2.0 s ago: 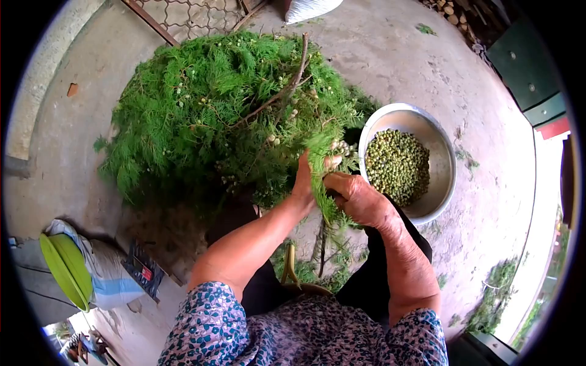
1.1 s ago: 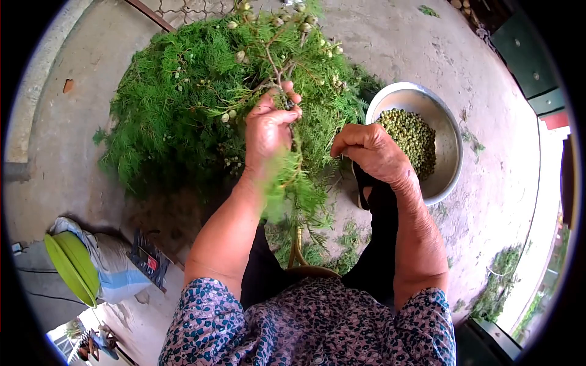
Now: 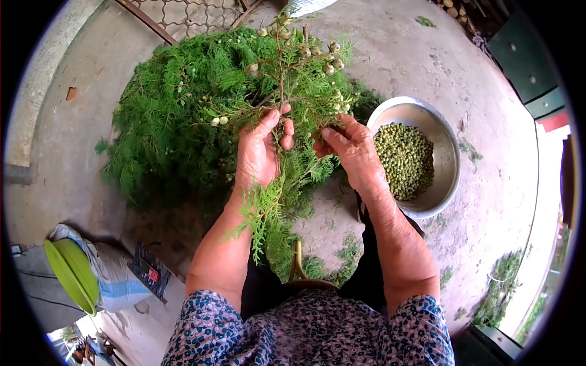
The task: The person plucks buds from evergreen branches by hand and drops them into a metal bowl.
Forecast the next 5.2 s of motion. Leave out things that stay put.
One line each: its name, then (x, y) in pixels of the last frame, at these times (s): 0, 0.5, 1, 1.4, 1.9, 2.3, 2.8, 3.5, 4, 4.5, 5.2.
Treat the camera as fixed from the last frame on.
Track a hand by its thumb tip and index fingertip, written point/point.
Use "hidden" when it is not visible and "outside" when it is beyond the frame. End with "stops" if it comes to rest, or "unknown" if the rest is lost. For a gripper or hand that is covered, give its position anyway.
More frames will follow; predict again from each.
evergreen branch with buds: (282, 128) (289, 128) (295, 134) (297, 143) (296, 148) (306, 155) (307, 156) (309, 159) stops
left hand: (274, 111)/(289, 114) (282, 113)/(295, 115) (296, 112)/(298, 128) (297, 110)/(296, 110) (294, 111)/(299, 110) (310, 125)/(313, 119) (312, 128)/(315, 122) (319, 132)/(319, 130) (331, 139)/(331, 130) (320, 131)/(324, 128) (316, 128)/(319, 127)
right hand: (327, 130)/(321, 125) (337, 130)/(327, 132) (323, 132)/(316, 128) (315, 136)/(308, 129) (332, 119)/(331, 112) (319, 128)/(319, 113) (333, 116)/(325, 115) (345, 110)/(338, 115) (329, 125)/(327, 117) (332, 123)/(327, 125) (334, 124)/(330, 123)

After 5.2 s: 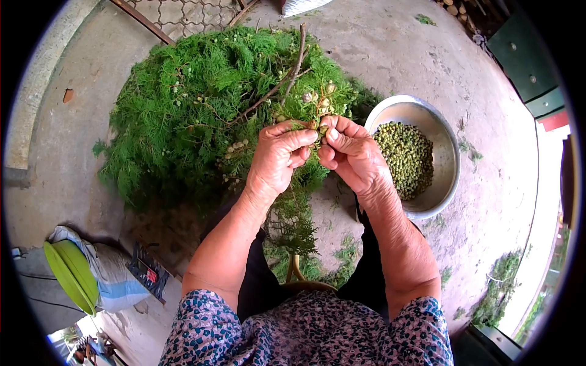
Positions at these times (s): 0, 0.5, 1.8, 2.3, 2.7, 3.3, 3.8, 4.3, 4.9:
evergreen branch with buds: (305, 167) (300, 165) (302, 163) (305, 167) (308, 167) (305, 161) (296, 161) (319, 161) (323, 146)
left hand: (310, 130)/(314, 129) (311, 132)/(314, 130) (309, 128)/(311, 131) (317, 140)/(320, 140) (318, 142)/(322, 139) (300, 120)/(307, 117) (297, 119)/(301, 109) (244, 104)/(253, 103) (275, 112)/(277, 112)
right hand: (329, 126)/(324, 125) (318, 128)/(316, 129) (335, 122)/(330, 120) (327, 121)/(319, 133) (334, 117)/(324, 132) (339, 122)/(333, 127) (302, 153)/(297, 144) (345, 110)/(333, 117) (375, 106)/(356, 105)

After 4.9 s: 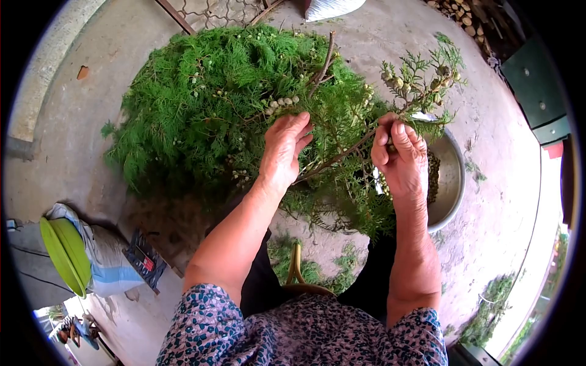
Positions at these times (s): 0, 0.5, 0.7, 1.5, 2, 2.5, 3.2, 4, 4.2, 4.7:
evergreen branch with buds: (346, 153) (338, 148) (338, 153) (301, 184) (290, 181) (308, 176) (306, 172) (309, 172) stops
left hand: (302, 115)/(303, 115) (300, 99)/(302, 94) (300, 98)/(304, 97) (339, 133)/(340, 126) (334, 131)/(339, 131) (344, 119)/(345, 117) (331, 115)/(336, 116) (329, 116)/(329, 116) (324, 112)/(326, 113) (331, 120)/(336, 116)
right hand: (401, 121)/(383, 118) (381, 132)/(373, 120) (383, 132)/(382, 117) (343, 136)/(348, 130) (347, 128)/(343, 129) (354, 112)/(357, 110) (355, 111)/(349, 114) (344, 116)/(339, 118) (351, 115)/(344, 117) (346, 118)/(340, 118)

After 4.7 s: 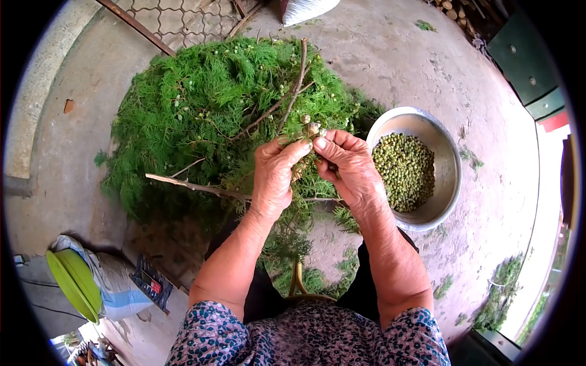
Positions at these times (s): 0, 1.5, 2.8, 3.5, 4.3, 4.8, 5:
evergreen branch with buds: (291, 198) (295, 202) (311, 201) (307, 199) (305, 203) (301, 201) (300, 201)
handful of plucked buds: hidden (337, 163) (410, 143) hidden hidden hidden hidden
left hand: (305, 142)/(311, 136) (308, 142)/(310, 138) (326, 150)/(326, 142) (339, 159)/(341, 148) (339, 163)/(339, 153) (332, 169)/(332, 163) (333, 170)/(334, 166)
right hand: (320, 138)/(315, 137) (334, 135)/(329, 134) (425, 135)/(414, 131) (379, 139)/(373, 132) (358, 143)/(352, 136) (334, 167)/(336, 147) (331, 164)/(334, 152)

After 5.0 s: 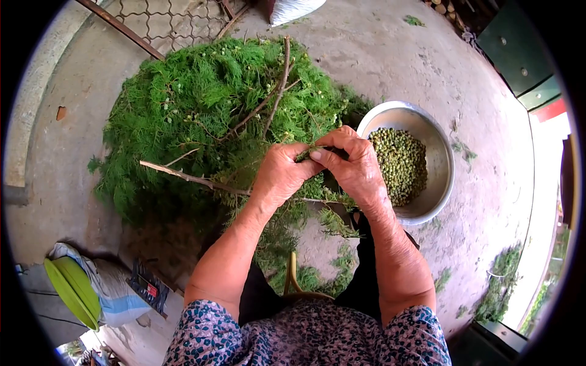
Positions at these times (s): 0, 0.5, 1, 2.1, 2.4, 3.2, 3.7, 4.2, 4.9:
evergreen branch with buds: (286, 196) (289, 195) (288, 196) (286, 192) (284, 196) (289, 202) (266, 203) (284, 186) (293, 180)
left hand: (318, 164)/(319, 160) (319, 155)/(320, 150) (314, 150)/(317, 146) (303, 136)/(306, 135) (311, 145)/(311, 139) (283, 129)/(291, 132) (313, 166)/(322, 184) (192, 131)/(204, 118) (256, 160)/(259, 148)
right hand: (315, 157)/(317, 145) (333, 127)/(326, 133) (329, 133)/(323, 139) (332, 128)/(325, 133) (330, 133)/(323, 143) (388, 158)/(377, 155) (315, 187)/(313, 179) (325, 168)/(318, 171) (349, 159)/(341, 163)

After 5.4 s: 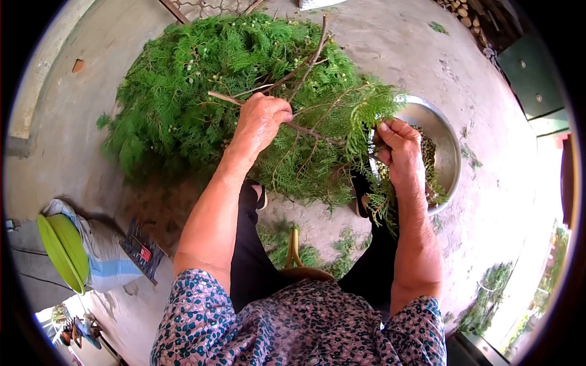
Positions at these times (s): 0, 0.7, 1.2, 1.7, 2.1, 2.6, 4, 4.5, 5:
evergreen branch with buds: (330, 142) (338, 155) (335, 165) (331, 158) (329, 156) (320, 150) (355, 155) (368, 213) (370, 225)
left hand: (290, 117)/(288, 113) (311, 104)/(315, 104) (332, 141)/(337, 132) (307, 105)/(305, 107) (327, 117)/(323, 111) (326, 111)/(326, 116) (357, 147)/(355, 152) (383, 131)/(385, 138) (387, 157)/(388, 166)
right hand: (381, 125)/(374, 127) (355, 138)/(348, 133) (346, 146)/(341, 137) (349, 162)/(345, 151) (350, 164)/(345, 157) (366, 125)/(362, 117) (389, 144)/(386, 134) (453, 188)/(455, 177) (337, 233)/(345, 215)

